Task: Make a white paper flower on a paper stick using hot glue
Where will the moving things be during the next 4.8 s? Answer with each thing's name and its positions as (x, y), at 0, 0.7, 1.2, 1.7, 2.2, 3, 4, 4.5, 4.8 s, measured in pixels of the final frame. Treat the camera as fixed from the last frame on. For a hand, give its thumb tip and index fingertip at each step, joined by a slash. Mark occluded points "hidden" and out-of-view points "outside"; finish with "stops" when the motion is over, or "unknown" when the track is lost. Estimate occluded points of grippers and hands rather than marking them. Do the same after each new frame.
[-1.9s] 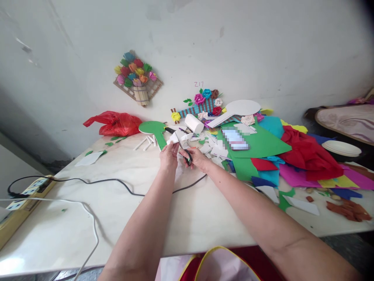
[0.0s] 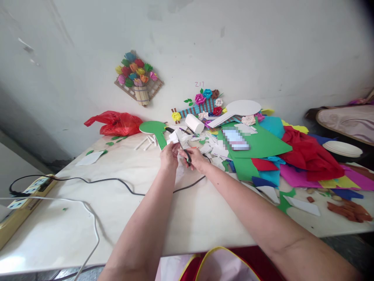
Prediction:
black-handled scissors: (185, 152) (184, 151) (185, 150) (185, 150) (185, 151) (187, 155) (192, 154) (192, 154) (189, 153)
white tissue paper sheet: (180, 138) (177, 141) (176, 140) (176, 138) (173, 142) (172, 151) (175, 152) stops
right hand: (179, 151)/(183, 157) (181, 148)/(179, 154) (183, 146)/(179, 153) (182, 147)/(180, 153) (182, 150)/(181, 156) (184, 154)/(184, 161) (193, 153)/(191, 161) (191, 153)/(189, 161) (187, 153)/(187, 160)

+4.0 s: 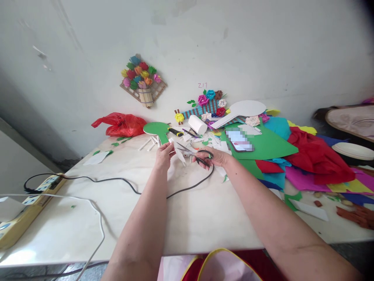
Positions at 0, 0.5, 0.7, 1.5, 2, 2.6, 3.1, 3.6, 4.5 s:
black-handled scissors: (195, 155) (194, 155) (192, 154) (187, 155) stops
right hand: (195, 154)/(193, 162) (193, 154)/(192, 162) (190, 154)/(190, 161) (184, 158)/(189, 162) stops

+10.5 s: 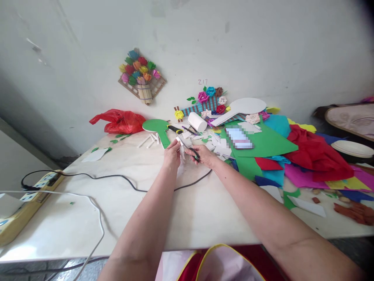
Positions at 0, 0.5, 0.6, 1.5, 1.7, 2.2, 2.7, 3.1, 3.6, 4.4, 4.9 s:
black-handled scissors: (189, 149) (189, 149) (189, 149) (188, 149) (188, 149) (189, 148) (189, 148) (190, 148) (190, 148) (198, 140) (207, 133)
white tissue paper sheet: (182, 155) (183, 156) (183, 156) (182, 156) (181, 156) (182, 155) (182, 155) (182, 155) (182, 155) (189, 150) (198, 155)
small white rolled paper stick: (178, 140) (179, 140) (179, 140) (178, 140) (178, 140) (179, 140) (180, 140) (180, 140) (180, 140) (182, 141) (188, 142)
left hand: (181, 142)/(178, 137) (183, 142)/(180, 138) (183, 142)/(180, 138) (180, 141)/(178, 141) (179, 142)/(177, 141) (181, 143)/(180, 141) (182, 143)/(180, 141) (182, 142)/(180, 141) (181, 142)/(179, 141) (179, 141)/(178, 140) (186, 140)/(186, 140)
right hand: (185, 149)/(190, 156) (185, 149)/(191, 155) (185, 149)/(191, 155) (184, 151)/(188, 156) (184, 152)/(189, 156) (185, 150)/(190, 156) (186, 151)/(190, 155) (185, 150)/(191, 155) (185, 150)/(191, 155) (194, 142)/(193, 144) (203, 139)/(208, 135)

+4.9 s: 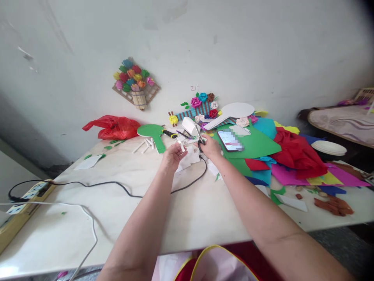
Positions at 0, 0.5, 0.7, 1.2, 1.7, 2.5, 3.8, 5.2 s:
black-handled scissors: (200, 137) (203, 150) (202, 155) hidden hidden hidden hidden (202, 156)
small white rolled paper stick: (182, 146) (181, 145) (182, 145) (185, 147) (186, 149) (187, 149) (140, 162) (141, 160)
left hand: (179, 144)/(179, 144) (182, 145)/(180, 143) (182, 146)/(180, 143) (188, 150)/(185, 146) (185, 146)/(186, 148) (187, 149)/(184, 152) (155, 147)/(154, 147) (183, 148)/(183, 148)
right hand: (196, 143)/(201, 138) (202, 152)/(208, 149) (203, 155)/(206, 151) (186, 146)/(189, 151) (188, 145)/(190, 149) (186, 147)/(188, 148) (195, 149)/(197, 150) (202, 133)/(199, 137)

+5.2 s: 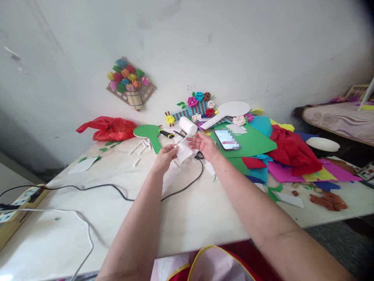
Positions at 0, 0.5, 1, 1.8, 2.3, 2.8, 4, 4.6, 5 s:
white tissue paper sheet: (184, 151) (185, 161) (187, 159) (184, 160) (183, 158) (180, 154) (155, 148) (155, 151) (155, 151)
left hand: (180, 148)/(179, 149) (184, 154)/(183, 158) (174, 143)/(177, 149) (176, 147)/(175, 150) (177, 147)/(175, 152) (172, 142)/(170, 146) (148, 144)/(151, 139) stops
right hand: (199, 133)/(196, 137) (190, 150)/(183, 146) (186, 152)/(189, 152) (185, 150)/(187, 151) (186, 147)/(188, 149) (183, 156)/(188, 157) (189, 158)/(190, 153) (191, 154)/(191, 150) (191, 154)/(191, 149)

